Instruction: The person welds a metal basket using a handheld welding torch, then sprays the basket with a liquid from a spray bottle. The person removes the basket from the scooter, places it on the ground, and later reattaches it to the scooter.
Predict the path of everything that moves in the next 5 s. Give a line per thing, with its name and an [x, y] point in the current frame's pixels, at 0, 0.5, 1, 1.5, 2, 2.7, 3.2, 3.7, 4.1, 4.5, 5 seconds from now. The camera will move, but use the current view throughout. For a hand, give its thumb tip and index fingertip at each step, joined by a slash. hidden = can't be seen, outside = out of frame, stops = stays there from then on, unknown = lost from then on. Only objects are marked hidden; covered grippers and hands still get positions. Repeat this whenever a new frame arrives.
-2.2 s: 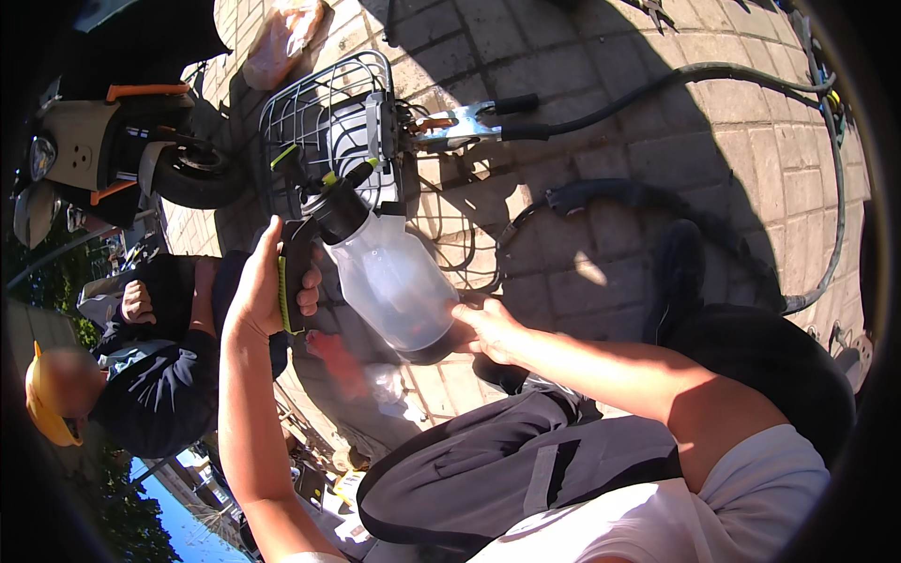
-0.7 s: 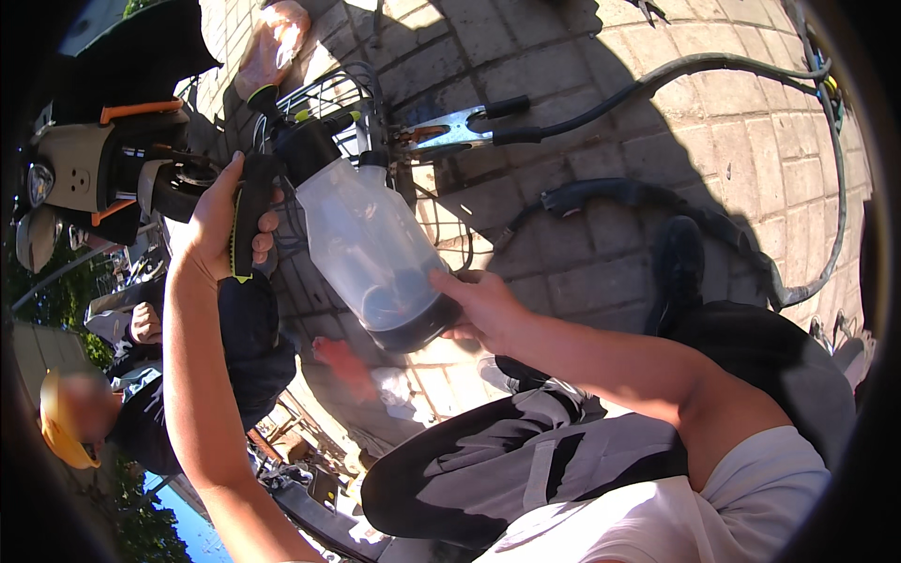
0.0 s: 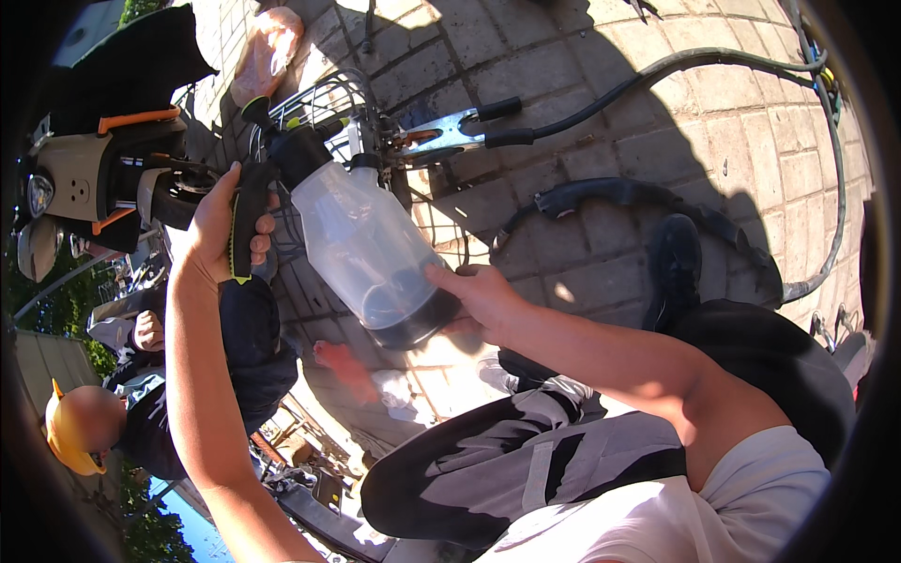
translucent pump spray bottle: [351, 236] [351, 267] [378, 407] [416, 439] stops
black wire basket with lid: [327, 118] [327, 118] [327, 118] [327, 118] [327, 118] [357, 128] [370, 100] [356, 121] [349, 124] [329, 124] [236, 100]
black welding torch with hose: [559, 200] [559, 200] [546, 206] [574, 226] [567, 236] stops
left hand: [236, 164]/[271, 197] [222, 228]/[270, 265] [363, 462]/[365, 458] [427, 455]/[438, 453] [310, 323]/[322, 322] [298, 249]/[280, 250] [236, 290]/[232, 288] [226, 289]/[235, 283] [297, 252]/[317, 251] [313, 257]/[309, 257] [285, 272]/[271, 280]
right hand: [427, 266]/[434, 289] [438, 288]/[443, 286] [521, 253]/[510, 228] [586, 235]/[573, 218] [617, 167]/[595, 130] [613, 188]/[600, 166] [607, 178]/[593, 158] [586, 188]/[572, 165] [591, 192]/[577, 168] [580, 188]/[567, 166] [576, 196]/[564, 174]

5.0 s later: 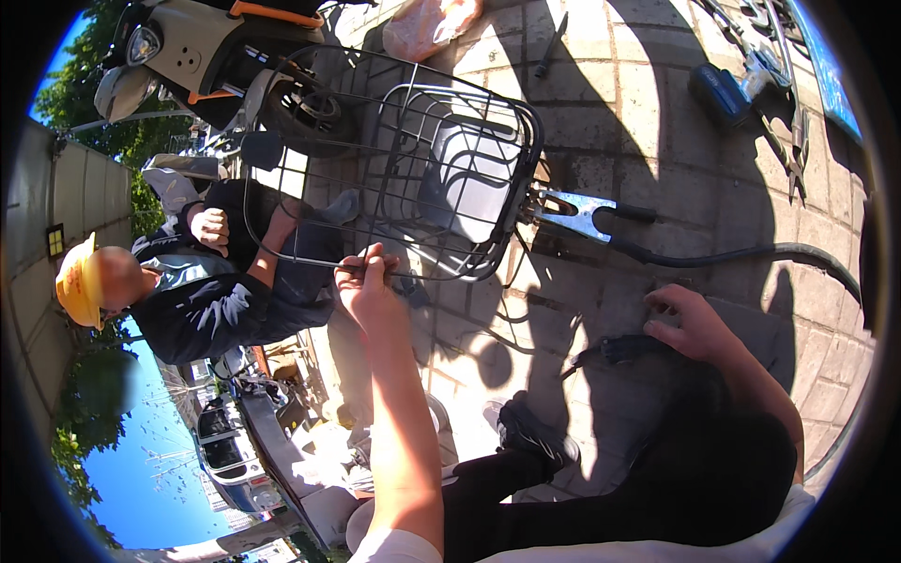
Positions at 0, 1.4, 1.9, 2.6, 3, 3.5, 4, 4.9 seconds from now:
black wire basket with lid: [443, 180] [455, 171] [437, 197] [439, 258] [435, 261] [433, 260] [436, 258] [468, 273]
metal welding ground clamp with cable: [580, 215] [577, 208] [688, 240] [737, 171] [727, 185] [729, 190] [760, 110] [737, 40]
left hand: [375, 257]/[359, 257] [480, 262]/[452, 225] [341, 225]/[347, 196] [360, 283]/[364, 256] [361, 290]/[363, 263] [361, 289]/[363, 265] [365, 298]/[368, 272] [392, 314]/[395, 296]
right hand: [649, 331]/[651, 304] [625, 249]/[626, 204] [733, 281]/[736, 215] [796, 230]/[803, 152] [789, 242]/[790, 165] [788, 242]/[789, 164] [816, 175]/[816, 107] [657, 183]/[633, 114]

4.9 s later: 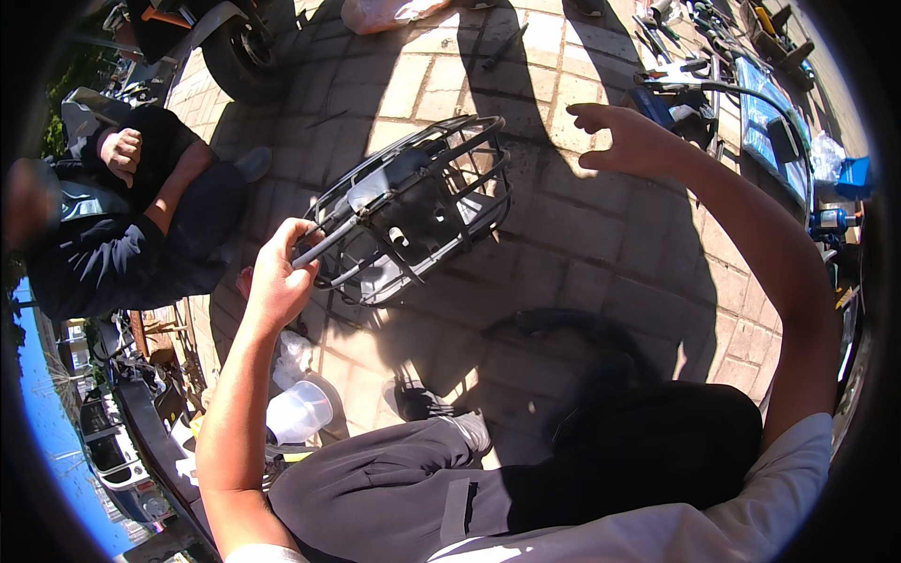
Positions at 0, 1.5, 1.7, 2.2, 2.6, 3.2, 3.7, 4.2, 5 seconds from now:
translucent pump spray bottle: [296, 414] [296, 414] [296, 414] [296, 414] [288, 415] [292, 288] [402, 268] [395, 254] [374, 248]
black wire basket with lid: [411, 208] [451, 139] [444, 120] [438, 82] [431, 71] [422, 91] [431, 92] stops
left hand: [309, 258]/[316, 237] [342, 166]/[349, 138] [342, 115]/[330, 98] [337, 411]/[344, 407] [288, 430]/[292, 431] [170, 304]/[230, 313] [266, 214]/[341, 256] [259, 198]/[334, 238] [233, 203]/[309, 238]
right hand: [591, 161]/[577, 106] [549, 102]/[528, 63] [546, 88]/[522, 62] [537, 45]/[528, 31] [532, 47]/[519, 31] [503, 61]/[503, 56] stops

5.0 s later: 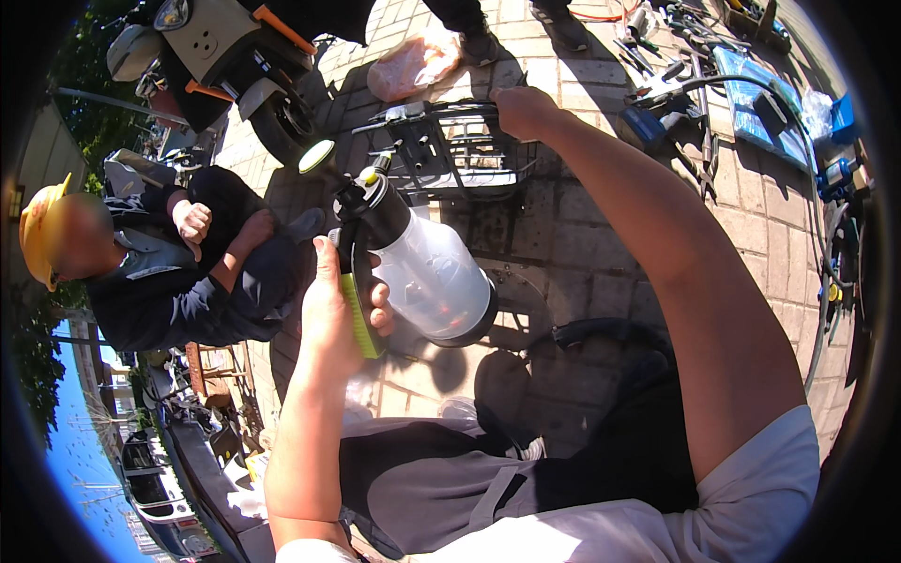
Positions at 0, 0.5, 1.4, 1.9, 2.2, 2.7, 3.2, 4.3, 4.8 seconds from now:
translucent pump spray bottle: [421, 267] [433, 273] [308, 387] [331, 507] hidden hidden hidden hidden hidden
black wire basket with lid: [453, 151] [451, 152] [456, 190] [452, 227] [430, 191] [434, 178] [456, 171] stops
black welding torch with hose: [573, 334] [573, 334] [573, 334] [573, 334] [573, 334] [573, 334] [573, 334] [797, 116] [796, 190]
left hand: [316, 238]/[372, 263] [328, 239]/[382, 266] [267, 417]/[273, 424] [320, 510]/[326, 512] [356, 504]/[363, 505] [352, 413]/[360, 416] [414, 262]/[406, 233] [460, 302]/[455, 278] [782, 106]/[808, 149]
right hand: [505, 115]/[504, 110] [509, 114]/[507, 111] [527, 231]/[528, 208] [528, 227]/[533, 216] [504, 150]/[524, 142] [497, 228]/[503, 237] [669, 172]/[673, 174] [799, 149]/[810, 142] [838, 208]/[843, 167]

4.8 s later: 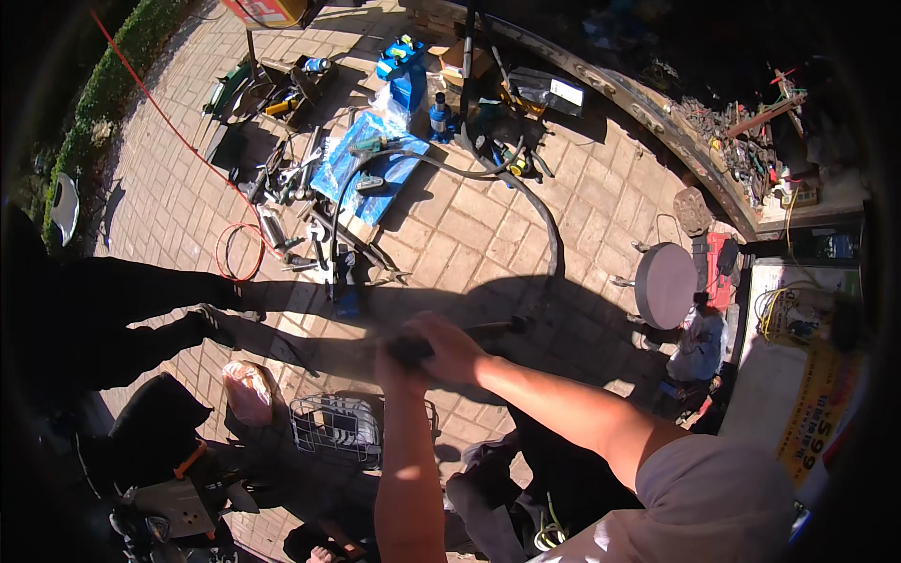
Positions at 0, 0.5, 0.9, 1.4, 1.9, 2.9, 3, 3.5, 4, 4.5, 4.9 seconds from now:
metal welding ground clamp with cable: [324, 260] [324, 260] [325, 254] [317, 241] [250, 168] [346, 85] [351, 94] [366, 83] stops
black welding torch with hose: [411, 349] [333, 279] [325, 237] [340, 238] [303, 177] [348, 59] [355, 67] [360, 50] [360, 50] [360, 50] hidden
left hand: [374, 336]/[397, 330] [291, 285]/[308, 269] [308, 245]/[310, 249] [341, 236]/[327, 229] [288, 165]/[256, 161] [347, 63]/[343, 64] [357, 69]/[349, 75] [363, 70]/[360, 79] [364, 318]/[370, 329] [655, 325]/[654, 340] [642, 349]/[647, 343]
right hand: [424, 356]/[411, 325] [472, 259]/[476, 237] [467, 213]/[474, 200] [435, 251]/[444, 226] [479, 221]/[483, 210] outside outside outside outside [640, 85]/[638, 84] [650, 88]/[652, 86]

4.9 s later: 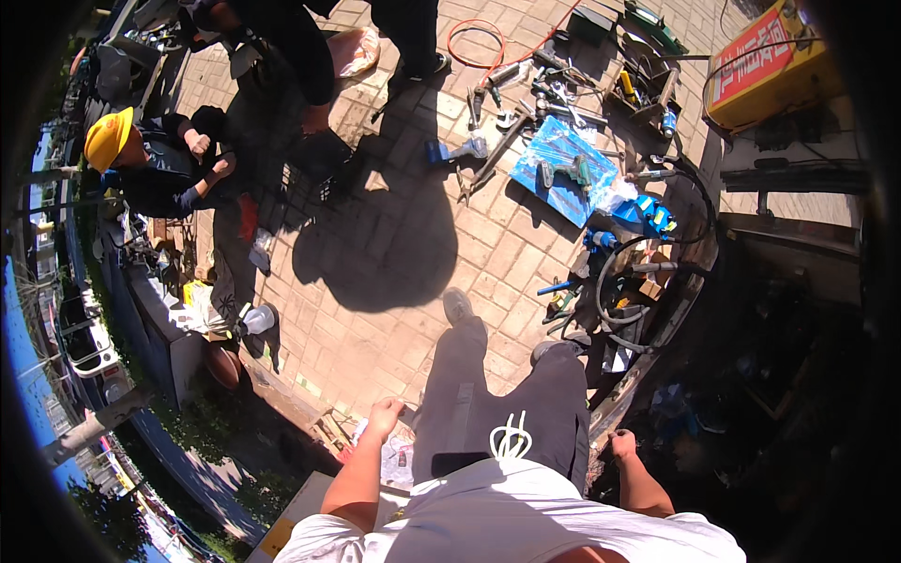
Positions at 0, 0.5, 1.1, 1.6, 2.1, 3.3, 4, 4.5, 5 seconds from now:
left hand: [400, 403]/[404, 407] [370, 411]/[377, 411] [287, 313]/[296, 316] [299, 255]/[302, 259] [274, 204]/[272, 208] [267, 185]/[265, 186] [267, 190]/[264, 186] [259, 182]/[263, 179] [272, 174]/[271, 179]
right hand: [606, 433]/[609, 435] [545, 312]/[551, 311] [450, 204]/[456, 210] [459, 214]/[467, 220] [436, 188]/[443, 187] [430, 194]/[435, 187] [421, 199]/[428, 191] stops

